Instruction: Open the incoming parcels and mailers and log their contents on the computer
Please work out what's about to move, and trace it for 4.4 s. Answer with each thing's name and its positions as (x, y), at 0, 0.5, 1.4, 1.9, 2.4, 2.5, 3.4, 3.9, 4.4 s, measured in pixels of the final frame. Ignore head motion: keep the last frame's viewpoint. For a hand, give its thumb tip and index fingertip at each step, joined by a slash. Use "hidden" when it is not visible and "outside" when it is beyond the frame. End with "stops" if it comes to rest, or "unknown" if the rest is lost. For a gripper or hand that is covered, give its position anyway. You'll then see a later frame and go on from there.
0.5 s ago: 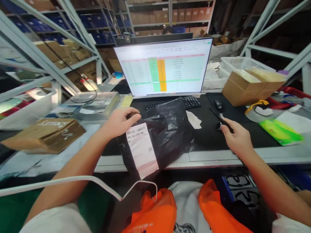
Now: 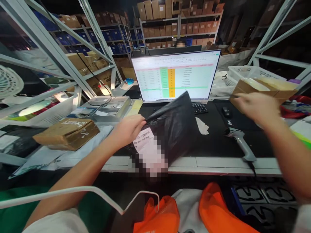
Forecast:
black plastic mailer bag: (163, 135) (158, 141) (165, 146) (164, 145) (164, 148) (165, 148) (166, 156) (191, 168) (172, 161)
thin black cutting tool: (218, 131) (210, 135) (216, 144) hidden hidden hidden hidden hidden hidden
left hand: (145, 122)/(142, 128) (153, 117)/(147, 120) (164, 117)/(157, 124) (171, 119)/(168, 123) (174, 129)/(166, 132) (175, 127)/(167, 132) (175, 135)/(180, 134) (159, 165)/(146, 164) (174, 136)/(165, 137)
right hand: (232, 104)/(231, 105) (212, 136)/(211, 133) (170, 137)/(176, 140) (174, 127)/(168, 119) (175, 129)/(176, 132) (174, 128)/(175, 131) (170, 145)/(174, 141) (215, 160)/(225, 166) (185, 146)/(187, 152)

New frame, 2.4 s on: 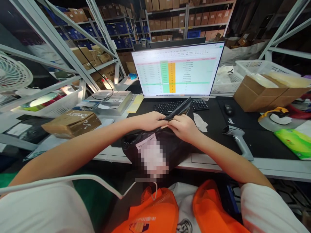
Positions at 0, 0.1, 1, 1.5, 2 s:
black plastic mailer bag: (158, 142) (158, 142) (159, 150) (181, 162) (163, 154)
left hand: (168, 124)/(160, 127) (169, 122)/(162, 126) (168, 129)/(174, 128) (150, 157)/(138, 156) (168, 131)/(159, 132)
right hand: (169, 123)/(171, 127) (169, 123)/(170, 126) (165, 140)/(169, 136) (206, 156)/(216, 163) (177, 140)/(178, 147)

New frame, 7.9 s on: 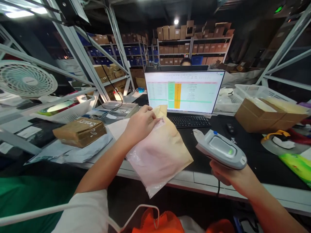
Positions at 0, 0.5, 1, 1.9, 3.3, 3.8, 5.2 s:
gray barcode scanner: (221, 152) (272, 161) (275, 160) (264, 156) stops
white and cream plastic pouch: (158, 154) (139, 151) (141, 153) (148, 155) stops
left hand: (158, 119)/(154, 121) (131, 125)/(129, 127) (140, 130)/(138, 126) (145, 130)/(142, 128) (147, 131)/(145, 129) stops
right hand: (210, 161)/(207, 156) (266, 154)/(273, 161) (265, 155)/(269, 156) (225, 127)/(230, 124) (225, 126)/(228, 124) (225, 126)/(231, 122) (226, 126)/(231, 123)

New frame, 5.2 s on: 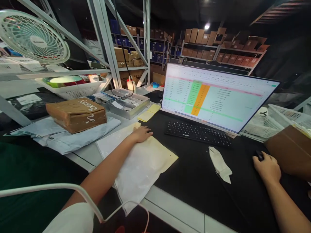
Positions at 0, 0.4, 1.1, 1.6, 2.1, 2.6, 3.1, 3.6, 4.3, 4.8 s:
left hand: (153, 132)/(151, 130) (152, 132)/(150, 130) (165, 130)/(165, 126) (181, 136)/(178, 128) stops
right hand: (255, 154)/(261, 152) (255, 155)/(258, 153) (258, 156)/(261, 153) (251, 151)/(250, 146) (203, 134)/(203, 128) (194, 136)/(194, 132) (191, 136)/(191, 132) (191, 135)/(191, 132) (186, 135)/(187, 133) (188, 135)/(187, 131)

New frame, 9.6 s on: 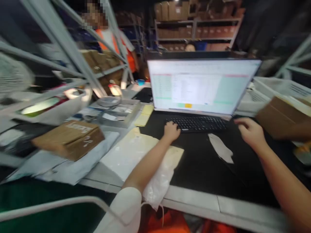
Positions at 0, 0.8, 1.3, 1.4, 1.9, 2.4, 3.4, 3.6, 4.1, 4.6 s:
left hand: (179, 128)/(177, 126) (179, 129)/(177, 125) (172, 119)/(171, 116) (177, 125)/(176, 122) (177, 127)/(176, 124) stops
right hand: (242, 126)/(237, 125) (237, 134)/(238, 135) (240, 129)/(237, 131) (237, 130)/(236, 131) (234, 132)/(234, 135) (233, 132)/(229, 127) (226, 128)/(222, 127) (220, 125)/(218, 122) (247, 127)/(247, 123) (247, 132)/(248, 127)

